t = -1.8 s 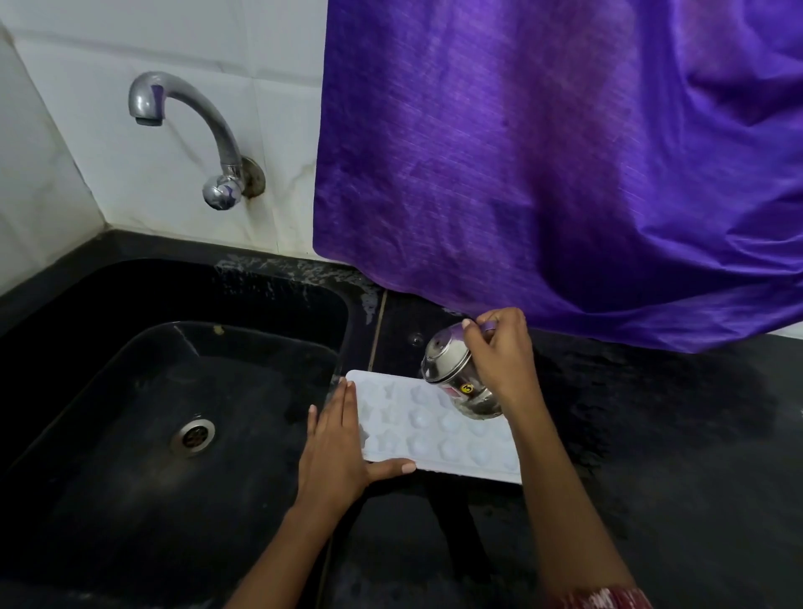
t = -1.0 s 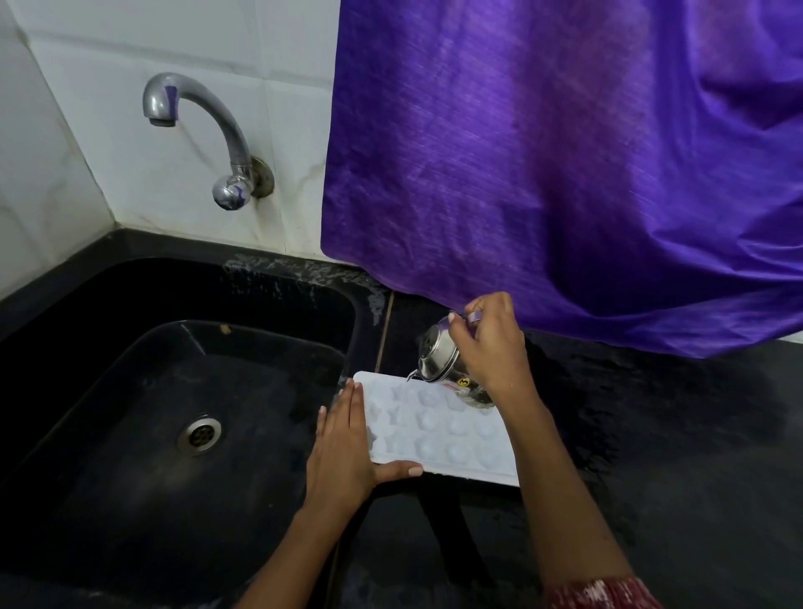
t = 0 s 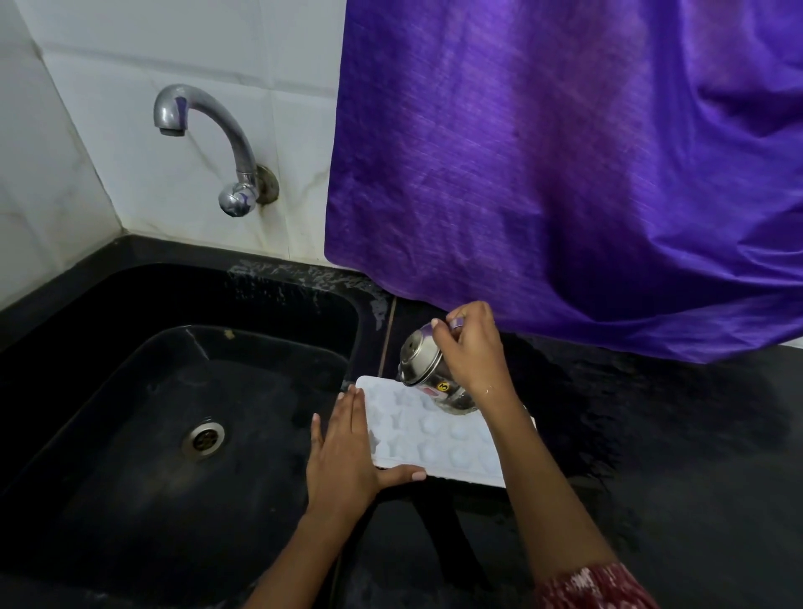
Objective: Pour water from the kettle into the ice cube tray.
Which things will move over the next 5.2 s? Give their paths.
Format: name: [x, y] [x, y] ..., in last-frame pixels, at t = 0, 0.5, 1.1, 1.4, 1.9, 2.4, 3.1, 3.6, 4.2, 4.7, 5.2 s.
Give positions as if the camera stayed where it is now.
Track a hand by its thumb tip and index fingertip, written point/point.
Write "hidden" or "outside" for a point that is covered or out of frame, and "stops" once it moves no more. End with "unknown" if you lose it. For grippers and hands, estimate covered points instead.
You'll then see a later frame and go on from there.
small steel kettle: [440, 369] [425, 367] [427, 364] [455, 378] [561, 417] [582, 439] [585, 431] [584, 436] [550, 429] [545, 427] [543, 428]
right hand: [434, 317]/[450, 326] [413, 317]/[428, 318] [421, 313]/[437, 319] [465, 321]/[475, 333] [573, 359]/[587, 377] [584, 379]/[600, 390] [586, 376]/[601, 379] [593, 378]/[606, 391] [549, 370]/[568, 377] [543, 368]/[562, 376] [549, 369]/[563, 383]

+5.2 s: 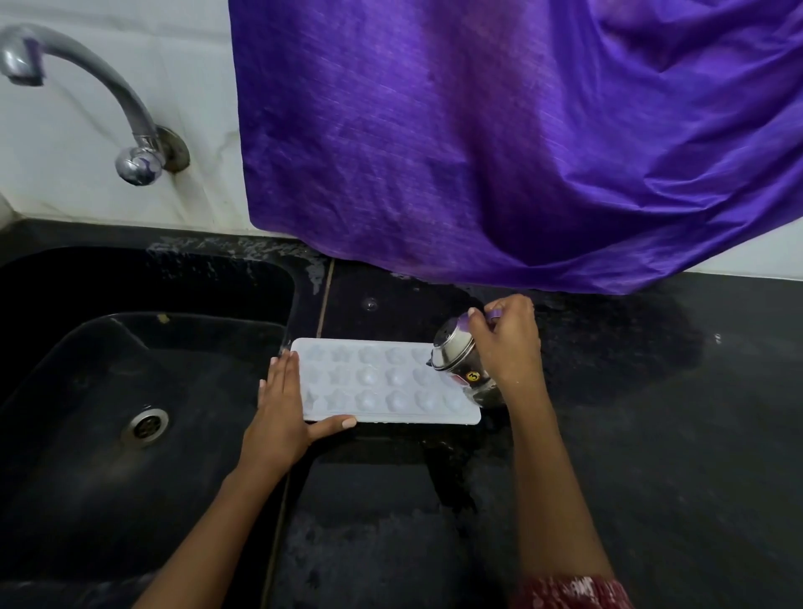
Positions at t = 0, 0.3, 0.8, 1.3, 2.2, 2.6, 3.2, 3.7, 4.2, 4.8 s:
small steel kettle: [468, 362] [453, 360] [445, 357] [444, 352] [419, 353] [413, 348] [411, 345] [407, 347] [380, 344] [378, 340]
right hand: [470, 306]/[483, 317] [450, 306]/[464, 313] [435, 306]/[452, 308] [437, 300]/[454, 302] [407, 300]/[425, 304] [399, 296]/[417, 299] [398, 294]/[414, 295] [398, 293]/[411, 299] [360, 297]/[375, 295] [355, 292]/[372, 289]

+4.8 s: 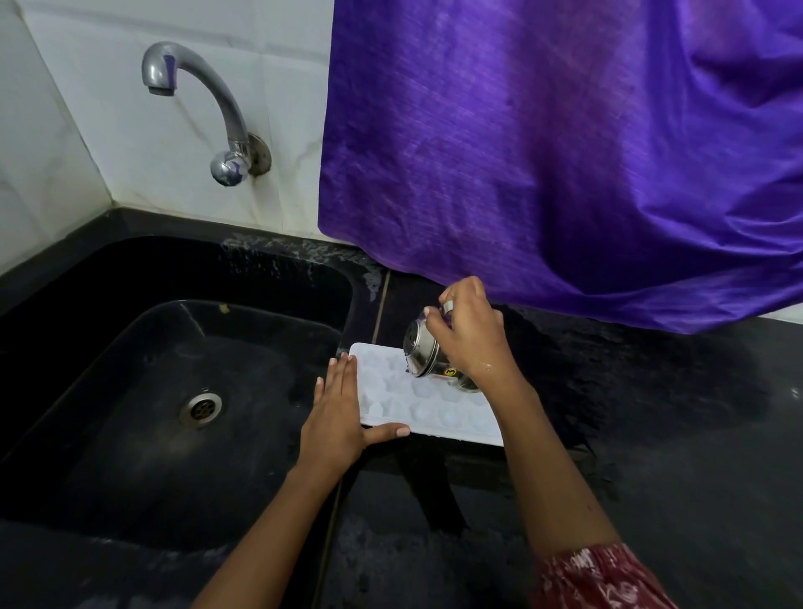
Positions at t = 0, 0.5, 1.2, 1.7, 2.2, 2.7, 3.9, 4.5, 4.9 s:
small steel kettle: [442, 354] [435, 359] [406, 354] [409, 353] [492, 373] [559, 401] [563, 412] [565, 412] [545, 408]
right hand: [424, 305]/[440, 304] [428, 308]/[442, 313] [386, 307]/[402, 305] [394, 304]/[408, 303] [496, 316]/[508, 325] [557, 345]/[576, 356] [551, 359]/[574, 361] [568, 356]/[579, 367] [538, 351]/[555, 357]

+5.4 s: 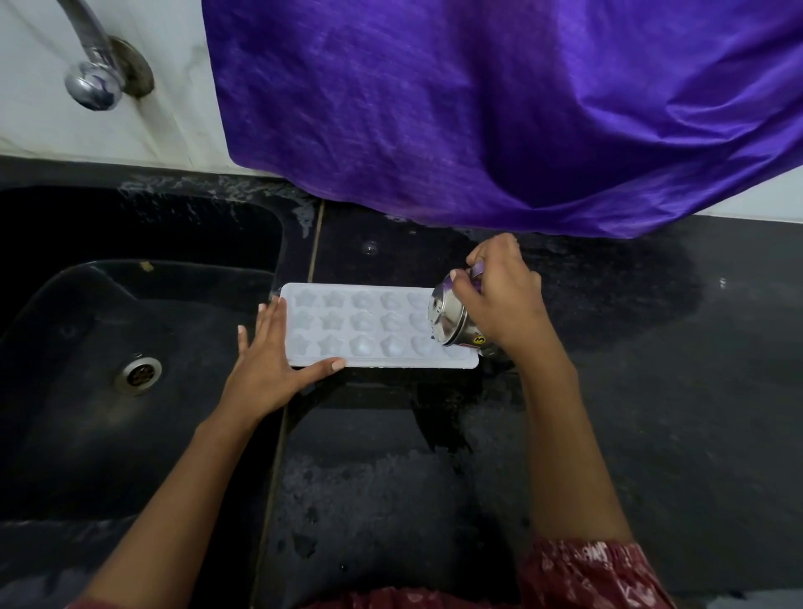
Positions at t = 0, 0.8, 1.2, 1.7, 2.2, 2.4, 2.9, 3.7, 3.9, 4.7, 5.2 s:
small steel kettle: [469, 319] [476, 322] [452, 321] [437, 318] [438, 313] [439, 317] [418, 315] [399, 309] stops
right hand: [453, 267]/[470, 264] [469, 263]/[486, 267] [437, 265]/[457, 266] [417, 264]/[432, 260] [419, 260]/[435, 256] [422, 264]/[441, 263] [397, 264]/[418, 265] [371, 258]/[387, 252] stops

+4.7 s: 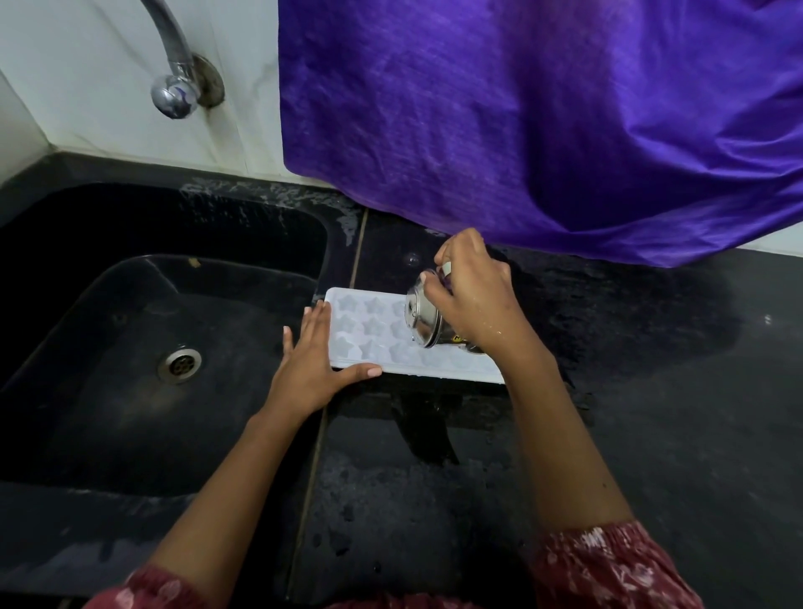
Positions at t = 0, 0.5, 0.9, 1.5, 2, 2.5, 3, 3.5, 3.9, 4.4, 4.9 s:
small steel kettle: [444, 318] [439, 317] [412, 318] [405, 312] [408, 313] [401, 310] [370, 311] [363, 305] [361, 294] [374, 303] [416, 297]
left hand: [380, 368]/[328, 295] [380, 368]/[328, 295] [379, 367]/[326, 297] [380, 366]/[326, 298] [380, 365]/[326, 297] [382, 366]/[325, 297] [382, 364]/[324, 296] [381, 363]/[325, 296] [380, 362]/[324, 297] [382, 365]/[323, 299] [404, 339]/[353, 271]
right hand: [422, 269]/[435, 263] [420, 264]/[433, 260] [383, 274]/[399, 266] [379, 266]/[391, 256] [383, 266]/[397, 260] [378, 261]/[390, 257] [340, 271]/[354, 262] [330, 268]/[345, 255] [329, 255]/[341, 240] [346, 265]/[360, 257] [429, 242]/[437, 248]

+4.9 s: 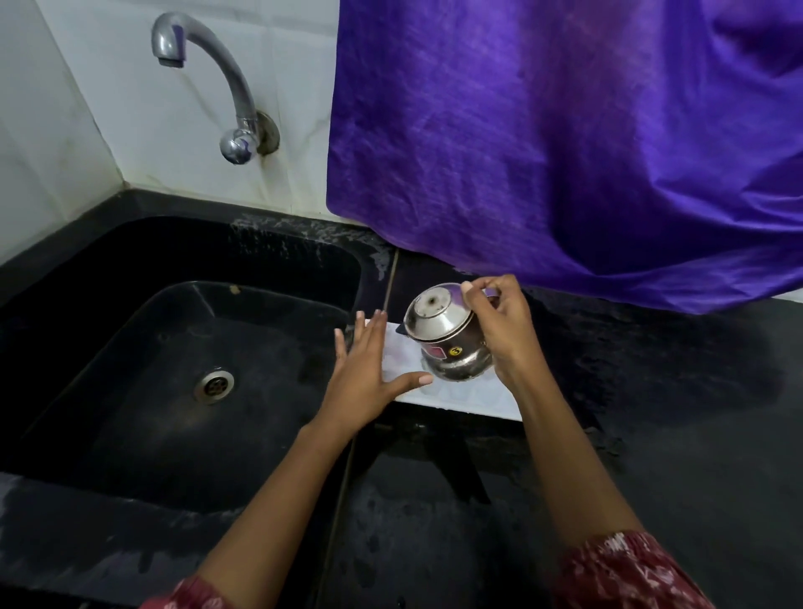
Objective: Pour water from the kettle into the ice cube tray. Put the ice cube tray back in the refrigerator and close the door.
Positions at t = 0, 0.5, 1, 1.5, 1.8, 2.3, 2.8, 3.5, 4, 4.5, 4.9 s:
small steel kettle: [448, 331] [448, 292] [453, 272] stops
white ice cube tray: [452, 373] [452, 373] [452, 373] [452, 373] [452, 373] [452, 373] [443, 369] [443, 368] [412, 397] [302, 492] outside
left hand: [434, 371]/[387, 304] [440, 312]/[422, 273] [444, 292]/[427, 253] [440, 287]/[425, 249] [445, 287]/[412, 244] [444, 359]/[389, 296] [423, 404]/[361, 326] [415, 402]/[353, 325] [386, 441]/[306, 352] [274, 570]/[145, 476] outside
right hand: [462, 280]/[469, 287] [480, 265]/[486, 281] [477, 260]/[478, 258] [474, 262]/[475, 258] [485, 260]/[502, 248] [466, 365]/[504, 313] [463, 426]/[510, 346] [467, 415]/[503, 338] [439, 453]/[479, 359] [348, 558]/[384, 418] outside/[242, 499]

